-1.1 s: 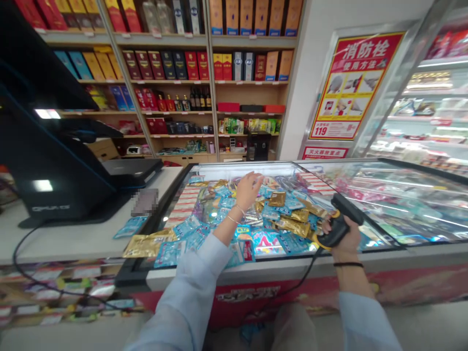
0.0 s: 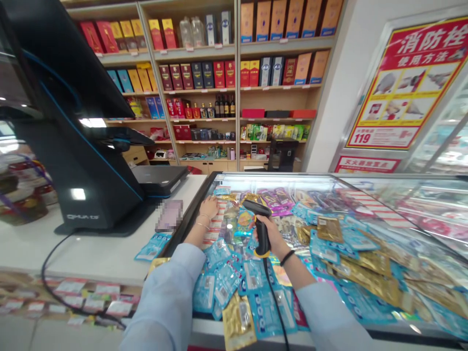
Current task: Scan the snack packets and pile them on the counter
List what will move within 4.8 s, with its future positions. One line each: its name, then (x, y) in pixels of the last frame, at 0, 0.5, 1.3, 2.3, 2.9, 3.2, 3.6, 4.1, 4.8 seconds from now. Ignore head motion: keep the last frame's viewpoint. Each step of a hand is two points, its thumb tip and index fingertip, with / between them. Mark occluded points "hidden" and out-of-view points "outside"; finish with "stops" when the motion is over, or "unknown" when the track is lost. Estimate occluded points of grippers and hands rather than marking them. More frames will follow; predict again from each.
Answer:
black and yellow barcode scanner: (260, 226) (263, 225) (263, 225) (258, 232) (390, 237) outside outside outside (335, 235)
gold snack packet: (225, 198) (220, 202) hidden (215, 194) (312, 207) (346, 234) (352, 239) (343, 240) (343, 240)
left hand: (217, 204)/(220, 202) (212, 207)/(211, 207) unknown
right hand: (256, 215)/(254, 219) (259, 215)/(257, 219) (259, 214)/(257, 219) (253, 221)/(251, 226) (393, 230)/(379, 228) outside/(458, 274) outside/(457, 284) outside/(455, 284) (332, 221)/(322, 224)

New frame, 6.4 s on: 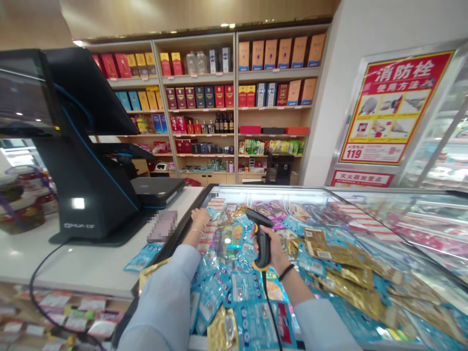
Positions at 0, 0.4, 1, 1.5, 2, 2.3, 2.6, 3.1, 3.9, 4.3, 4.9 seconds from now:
black and yellow barcode scanner: (262, 237) (262, 236) (256, 242) (255, 245) (255, 245) (258, 244) (266, 240) (354, 235) (467, 319) (466, 319) (447, 297)
blue snack packet: (214, 213) (212, 212) (207, 205) (209, 205) (208, 206) (208, 208) (205, 214) (227, 197) (321, 240) (322, 242) (318, 246)
left hand: (212, 218)/(205, 214) (208, 217)/(204, 213) (201, 200)/(201, 195) (203, 202)/(202, 197) (202, 202)/(202, 198) (201, 205)/(200, 200) (201, 211)/(204, 209) (225, 202)/(223, 192) (328, 253)/(320, 240) (330, 253)/(316, 237) (288, 203)/(282, 198)
right hand: (260, 226)/(255, 232) (260, 227)/(256, 232) (251, 234)/(249, 240) (248, 236)/(246, 244) (249, 236)/(247, 244) (253, 232)/(250, 239) (267, 227)/(259, 232) (362, 229)/(351, 228) outside/(454, 303) outside/(453, 304) (458, 289)/(430, 278)

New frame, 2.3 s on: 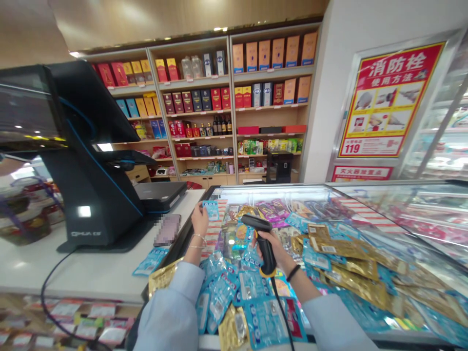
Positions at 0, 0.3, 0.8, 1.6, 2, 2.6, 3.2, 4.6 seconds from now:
black and yellow barcode scanner: (263, 242) (271, 238) (356, 228) outside outside (450, 282) (265, 225) (262, 232)
blue snack packet: (211, 210) (208, 216) (229, 198) (325, 235) (326, 238) (321, 241) stops
gold snack packet: hidden hidden (238, 209) (238, 209) (238, 209) (238, 209) (238, 209) (230, 221)
left hand: (204, 207)/(203, 203) (204, 213)/(207, 211) (228, 203)/(225, 193) (332, 247)/(324, 235) (334, 248)/(319, 233) (290, 200)/(284, 196) (215, 215)/(217, 212) (227, 224)/(226, 215)
right hand: (257, 231)/(255, 237) (271, 225)/(263, 231) (364, 221)/(353, 221) outside/(457, 289) outside/(457, 290) (459, 275)/(433, 266) (261, 217)/(260, 220) (259, 223)/(258, 226)

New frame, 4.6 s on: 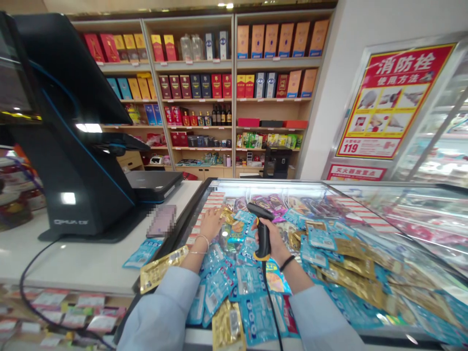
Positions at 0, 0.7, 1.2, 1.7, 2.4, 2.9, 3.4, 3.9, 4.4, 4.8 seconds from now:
black and yellow barcode scanner: (262, 228) (258, 232) (257, 233) (254, 236) (255, 234) (257, 232) (273, 225) (406, 275) outside outside
gold snack packet: (227, 214) (221, 215) (220, 207) (213, 204) (208, 199) (209, 199) (217, 197) (268, 214) (320, 225) (316, 228)
left hand: (224, 218)/(223, 209) (223, 218)/(211, 212) (216, 211)/(206, 194) (212, 207)/(211, 202) (213, 204)/(199, 199) (215, 204)/(200, 199) (219, 201)/(195, 194) (270, 221)/(271, 208) (322, 236)/(328, 224) (327, 236)/(321, 228)
right hand: (259, 218)/(257, 222) (254, 221)/(252, 225) (251, 224)/(250, 227) (247, 229)/(245, 231) (250, 228)/(248, 231) (253, 226)/(250, 232) (274, 217)/(267, 221) (408, 260)/(391, 258) outside/(464, 294) outside/(457, 295)

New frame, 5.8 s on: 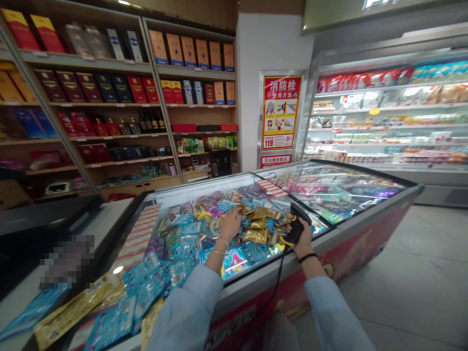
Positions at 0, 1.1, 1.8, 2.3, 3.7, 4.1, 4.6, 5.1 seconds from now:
black and yellow barcode scanner: (297, 223) (184, 230) (183, 226) (180, 231) (243, 200) (292, 214) (297, 220) (297, 220)
long gold snack packet: (72, 312) (87, 303) (136, 221) (143, 221) (176, 191) (234, 204) (239, 212) (241, 214)
left hand: (238, 215)/(242, 208) (75, 320)/(79, 299) (135, 224)/(123, 221) (140, 223)/(130, 219) (173, 197)/(167, 194) (235, 208)/(229, 200) (240, 217)/(237, 212) (242, 217)/(235, 210)
right hand: (299, 217)/(295, 220) (180, 222)/(181, 226) (177, 222)/(178, 229) (172, 228)/(175, 233) (242, 193)/(237, 194) (293, 207)/(287, 208) (298, 215)/(293, 216) (297, 215)/(294, 217)

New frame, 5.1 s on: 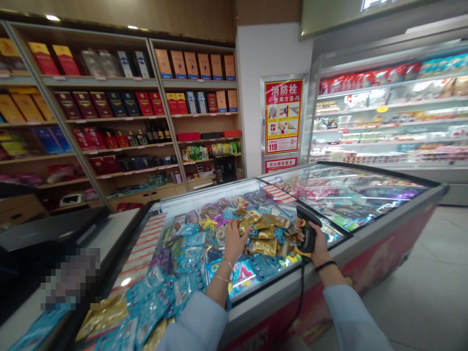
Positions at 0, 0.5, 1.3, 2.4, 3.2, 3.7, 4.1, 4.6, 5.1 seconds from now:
black and yellow barcode scanner: (308, 229) (311, 228) (195, 236) (190, 243) (192, 242) (233, 228) (292, 220) (297, 229) (297, 230)
blue snack packet: (146, 285) (146, 285) (146, 287) (149, 234) (137, 238) (173, 223) (234, 215) (253, 223) (253, 226)
left hand: (249, 227)/(240, 219) (237, 215)/(231, 208) (138, 294)/(127, 284) (155, 239)/(151, 239) (144, 241)/(136, 245) (175, 229)/(170, 220) (233, 221)/(227, 206) (252, 231)/(247, 218) (259, 238)/(246, 218)
right hand: (307, 223)/(305, 226) (311, 223)/(305, 221) (187, 229)/(189, 232) (185, 238)/(184, 243) (186, 236)/(185, 243) (230, 221)/(226, 225) (290, 216)/(286, 217) (297, 222)/(292, 224) (297, 222)/(293, 223)

